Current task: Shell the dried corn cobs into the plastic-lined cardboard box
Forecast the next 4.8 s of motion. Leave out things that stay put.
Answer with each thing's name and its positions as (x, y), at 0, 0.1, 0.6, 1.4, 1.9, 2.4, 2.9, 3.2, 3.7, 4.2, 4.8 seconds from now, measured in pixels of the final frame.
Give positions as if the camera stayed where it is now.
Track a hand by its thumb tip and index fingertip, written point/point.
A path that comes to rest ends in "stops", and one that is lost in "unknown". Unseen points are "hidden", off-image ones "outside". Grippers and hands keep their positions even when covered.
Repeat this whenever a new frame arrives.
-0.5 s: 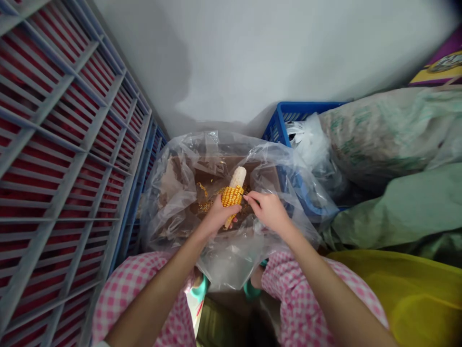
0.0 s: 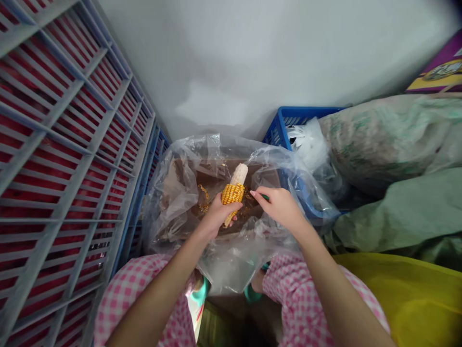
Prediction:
thin dark metal pick: (250, 192) (251, 193) (247, 185) (250, 202) (246, 194) (242, 196) (247, 205) (243, 201) (240, 197) (249, 190) (252, 196)
left hand: (245, 204)/(234, 197) (245, 205)/(234, 197) (246, 204)/(239, 199) (247, 215)/(236, 203) (236, 199)/(231, 195) (240, 201)/(234, 197) (241, 211)/(231, 201) (242, 208)/(235, 201) (236, 202)/(234, 200) (240, 200)/(235, 196) (247, 210)/(236, 197)
right hand: (254, 193)/(257, 203) (256, 194)/(259, 203) (251, 187)/(256, 202) (253, 204)/(258, 212) (247, 197)/(254, 210) (245, 198)/(251, 212) (247, 204)/(256, 218) (244, 203)/(252, 216) (240, 199)/(245, 211) (250, 192)/(260, 207) (253, 198)/(264, 214)

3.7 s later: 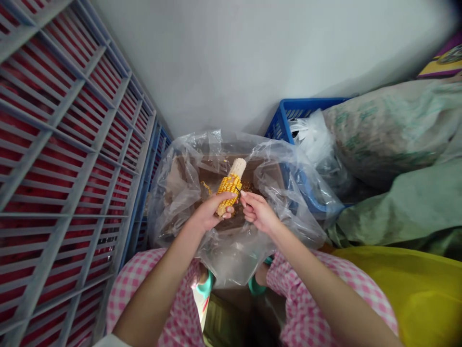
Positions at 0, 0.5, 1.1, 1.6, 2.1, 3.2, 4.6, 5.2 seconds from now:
partly shelled dried corn cob: (230, 187) (232, 183) (239, 187) (232, 188) (237, 187) (239, 188) (239, 187) (249, 193)
thin dark metal pick: (240, 191) (250, 184) (253, 190) (250, 189) (256, 190) (257, 186) (252, 167) hidden
left hand: (237, 196)/(235, 195) (240, 194)/(236, 190) (248, 204)/(237, 192) (242, 198)/(238, 195) (247, 200)/(239, 193) (249, 202)/(239, 193) (245, 200)/(240, 194) (250, 200)/(242, 196)
right hand: (241, 193)/(246, 205) (251, 186)/(261, 201) (254, 192)/(265, 207) (250, 188)/(258, 204) (257, 192)/(268, 207) (258, 187)/(268, 203) (255, 167)/(254, 171) (248, 173)/(253, 176)

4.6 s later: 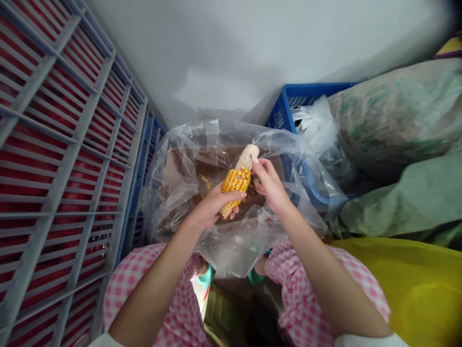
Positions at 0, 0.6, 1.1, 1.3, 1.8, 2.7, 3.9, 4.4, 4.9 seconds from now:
partly shelled dried corn cob: (238, 180) (248, 186) (247, 196) (245, 196) (246, 193) (254, 188) (238, 177) (233, 173) (238, 179)
thin dark metal pick: (252, 158) hidden hidden hidden hidden hidden (281, 148) (247, 180) (246, 187)
left hand: (245, 194)/(240, 188) (250, 194)/(241, 189) (237, 185)/(242, 200) (228, 175)/(240, 185) (226, 180)/(225, 174) (248, 190)/(246, 195) (242, 187)/(245, 180) (223, 165)/(234, 172) (235, 178)/(236, 180)
right hand: (255, 158)/(255, 163) (248, 166)/(253, 168) (248, 171)/(253, 173) (252, 167)/(256, 170) (252, 166)/(258, 168) (258, 160)/(263, 163) (279, 152)/(273, 162) (250, 181)/(253, 193) (250, 188)/(252, 200)

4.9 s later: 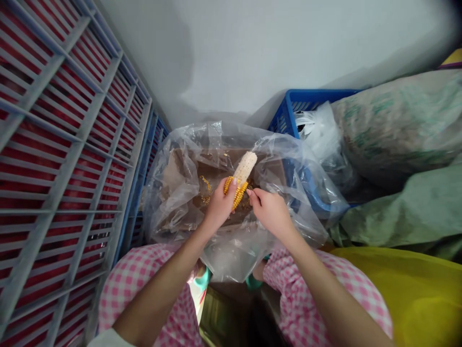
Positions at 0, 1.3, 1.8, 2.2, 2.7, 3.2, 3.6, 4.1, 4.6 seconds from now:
partly shelled dried corn cob: (239, 182) (235, 184) (240, 188) (228, 184) (235, 190) (239, 188) (234, 192) (232, 185) (229, 188)
thin dark metal pick: (247, 190) (252, 184) (249, 189) (248, 181) (245, 177) (251, 189) (245, 181) (250, 188) (242, 192)
left hand: (237, 181)/(237, 183) (225, 176)/(237, 187) (235, 179)/(240, 190) (218, 176)/(233, 186) (226, 184)/(241, 190) (233, 180)/(239, 191) (226, 186)/(240, 195) (223, 179)/(239, 190) (222, 185)/(236, 192)
right hand: (251, 192)/(252, 203) (255, 187)/(258, 199) (251, 193)/(255, 201) (250, 184)/(253, 197) (251, 178)/(248, 195) (254, 192)/(259, 199) (249, 182)/(248, 201) (254, 191)/(253, 197) (243, 191)/(246, 203)

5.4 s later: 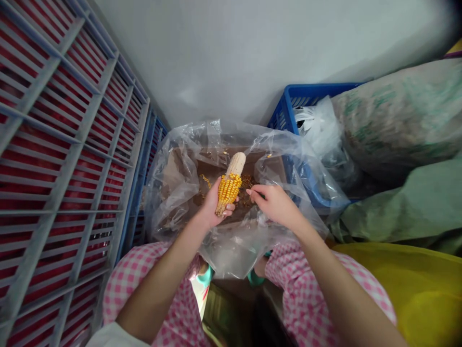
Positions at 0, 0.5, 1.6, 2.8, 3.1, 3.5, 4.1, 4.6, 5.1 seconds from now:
partly shelled dried corn cob: (230, 184) (230, 183) (236, 180) (241, 186) (253, 192) (247, 200) (249, 197) (250, 197) (247, 204)
thin dark metal pick: (245, 190) (240, 194) (257, 172) (282, 152) hidden hidden hidden hidden hidden
left hand: (221, 178)/(237, 188) (221, 179)/(237, 191) (222, 176)/(240, 184) (230, 184)/(248, 194) (250, 192)/(250, 191) (238, 188)/(242, 198) (249, 192)/(250, 197) (244, 186)/(253, 191) (245, 187)/(250, 194)
right hand: (248, 190)/(251, 203) (243, 191)/(244, 203) (260, 177)/(259, 185) (269, 157)/(268, 163) (251, 164)/(256, 170) (246, 168)/(251, 173) (250, 167)/(254, 170) (254, 165)/(257, 169) (247, 172)/(249, 174)

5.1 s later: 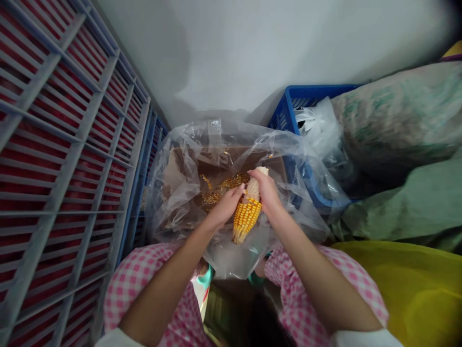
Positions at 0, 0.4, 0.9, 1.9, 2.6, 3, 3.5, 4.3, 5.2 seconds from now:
partly shelled dried corn cob: (250, 204) (251, 202) (249, 202) (251, 193) stops
left hand: (248, 187)/(252, 195) (256, 192)/(256, 197) (255, 194)/(255, 199) (257, 199)/(243, 190) (254, 196)/(250, 192) (243, 188)/(249, 196) (253, 198)/(246, 198) (237, 180)/(247, 189) (247, 193)/(246, 200)
right hand: (249, 172)/(251, 174) (253, 169)/(254, 172) (253, 170)/(255, 173) (255, 167)/(257, 171) (254, 161)/(258, 167) (255, 164)/(258, 170) (255, 162)/(256, 169) (255, 160)/(258, 166) (253, 164)/(256, 171)

